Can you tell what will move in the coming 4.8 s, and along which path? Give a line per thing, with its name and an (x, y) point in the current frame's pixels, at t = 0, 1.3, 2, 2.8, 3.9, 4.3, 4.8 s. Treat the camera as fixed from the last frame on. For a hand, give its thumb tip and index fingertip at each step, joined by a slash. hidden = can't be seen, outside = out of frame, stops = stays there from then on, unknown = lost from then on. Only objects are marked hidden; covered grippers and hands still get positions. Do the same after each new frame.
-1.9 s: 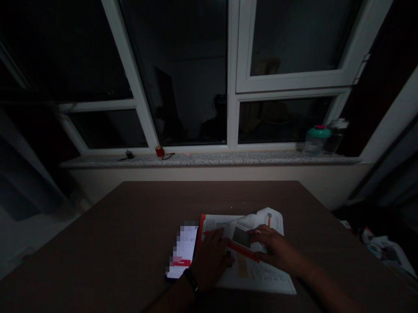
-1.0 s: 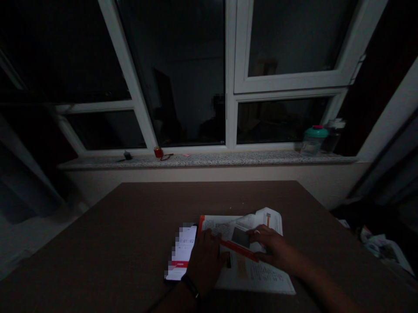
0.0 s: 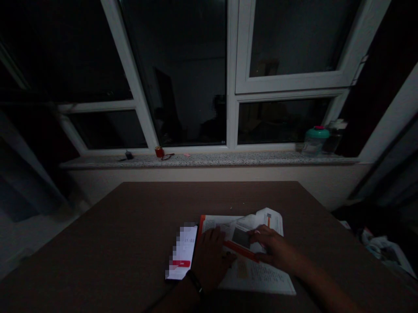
printed paper sheet with orange edge: (252, 231) (253, 233) (248, 253) (245, 254) (234, 258) (224, 267) (220, 273)
left hand: (233, 256)/(226, 235) (230, 259)/(232, 239) (223, 247)/(224, 233) (225, 245)/(224, 232) (218, 252)/(228, 234) (217, 248)/(227, 246) (228, 251)/(231, 246)
right hand: (257, 256)/(249, 247) (260, 244)/(254, 242) (256, 255)/(253, 259) (261, 233)/(264, 246) (255, 239)/(251, 244) (258, 237)/(250, 234) (255, 239)/(250, 230)

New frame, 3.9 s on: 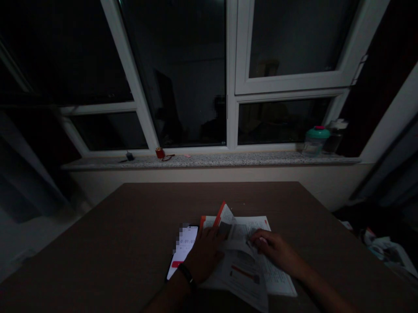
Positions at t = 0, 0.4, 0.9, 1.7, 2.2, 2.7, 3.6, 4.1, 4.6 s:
printed paper sheet with orange edge: (235, 259) (225, 268) (221, 274) (223, 275) stops
small pink paper cutter: (262, 241) (261, 236) (258, 235) (252, 236) (250, 234) (247, 242) (249, 233) (257, 225) (250, 230)
left hand: (218, 253)/(228, 235) (218, 248)/(227, 247) (228, 252)/(232, 246) (236, 273)/(237, 261) (238, 271)/(244, 261) (238, 273)/(244, 261) (242, 267)/(246, 254) (240, 270)/(243, 260) (240, 271)/(243, 263)
right hand: (256, 240)/(251, 245) (259, 237)/(250, 235) (256, 240)/(251, 230) (251, 243)/(250, 233) (250, 238)/(248, 234) (248, 250)/(244, 240) (249, 240)/(249, 235) (255, 229)/(256, 223) (250, 233)/(249, 233)

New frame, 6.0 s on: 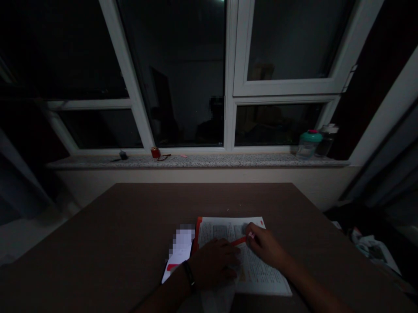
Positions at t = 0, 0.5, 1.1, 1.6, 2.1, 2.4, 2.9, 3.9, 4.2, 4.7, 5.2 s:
printed paper sheet with orange edge: (217, 281) (217, 280) (218, 280) (218, 280) (218, 277) (217, 276) (217, 275) (220, 269) stops
small pink paper cutter: (251, 235) (254, 228) (251, 230) (248, 229) (254, 226) (249, 231) (251, 228) (252, 232) (249, 233) (250, 232) (250, 236)
left hand: (237, 278)/(242, 268) (239, 278)/(242, 268) (236, 272)/(242, 259) (237, 272)/(242, 260) (234, 266)/(239, 255) (231, 261)/(236, 249) (233, 264)/(236, 248) (237, 293)/(243, 252) (229, 297)/(243, 252) (222, 280)/(240, 249) (228, 291)/(242, 255)
right hand: (250, 238)/(248, 240) (254, 229)/(250, 227) (250, 235)/(248, 229) (248, 232)/(243, 229) (252, 230)/(252, 224) (250, 235)/(244, 227) (252, 234)/(249, 226) (251, 233)/(253, 235) (249, 234)/(252, 236) (249, 235)/(253, 236) (249, 240)/(253, 241)

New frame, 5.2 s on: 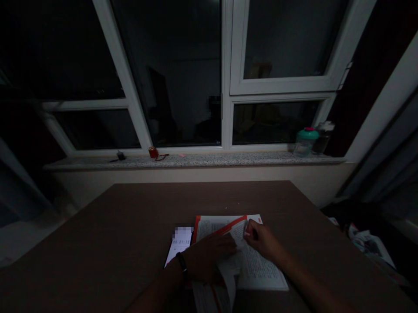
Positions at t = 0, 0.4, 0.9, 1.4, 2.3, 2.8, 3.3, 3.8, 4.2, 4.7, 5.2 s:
printed paper sheet with orange edge: (218, 267) (217, 266) (217, 266) (218, 265) (219, 262) (219, 262) (219, 262) (219, 260) (225, 259) (236, 260) (246, 264)
small pink paper cutter: (248, 233) (246, 241) (246, 239) (247, 235) (246, 237) (246, 239) (244, 242) (246, 236) (246, 231) (243, 243) (245, 240)
left hand: (226, 287)/(239, 251) (228, 289)/(239, 253) (230, 284)/(238, 251) (223, 282)/(236, 248) (224, 266)/(236, 246) (222, 267)/(236, 248) (223, 275)/(235, 247) (227, 275)/(234, 244) (234, 275)/(235, 242) (217, 243)/(226, 242) (217, 244)/(221, 252)
right hand: (247, 237)/(251, 238) (248, 245)/(251, 244) (246, 242)/(250, 242) (246, 240)/(250, 240) (245, 240)/(248, 240) (246, 242)/(249, 242) (244, 245)/(248, 245) (244, 239)/(249, 240) (244, 233)/(246, 235) (244, 242)/(245, 243) (249, 246)/(250, 247)

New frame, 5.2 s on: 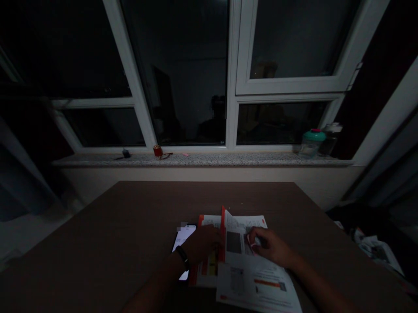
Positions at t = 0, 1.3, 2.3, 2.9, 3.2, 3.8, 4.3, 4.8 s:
small pink paper cutter: (250, 241) hidden hidden hidden hidden (259, 227) (254, 234) (254, 235)
left hand: (220, 243)/(224, 251) (229, 261)/(235, 248) (230, 274)/(234, 247) (225, 251)/(234, 246) stops
right hand: (253, 246)/(254, 247) (245, 276)/(233, 248) (241, 254)/(239, 243) (240, 253)/(238, 241) (241, 252)/(237, 242) (259, 229)/(256, 227) (256, 234)/(249, 234) (254, 233)/(247, 234)

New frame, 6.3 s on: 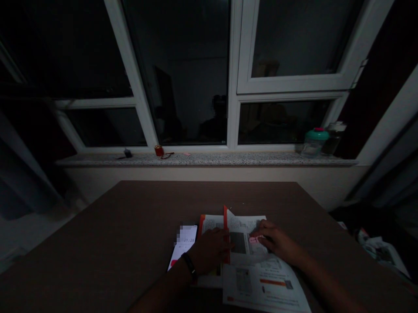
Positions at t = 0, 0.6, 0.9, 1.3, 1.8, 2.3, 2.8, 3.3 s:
printed paper sheet with orange edge: (255, 263) (254, 263) (247, 264) (237, 265) (227, 267) (227, 267) (227, 267) (234, 264)
small pink paper cutter: (256, 239) (257, 239) (247, 247) (247, 243) (246, 247) (252, 232) stops
right hand: (257, 238)/(251, 240) (258, 239)/(253, 239) (249, 248)/(244, 247) (251, 245)/(246, 243) (248, 250)/(245, 248) (253, 235)/(250, 232) (254, 234)/(249, 228) (256, 230)/(248, 227)

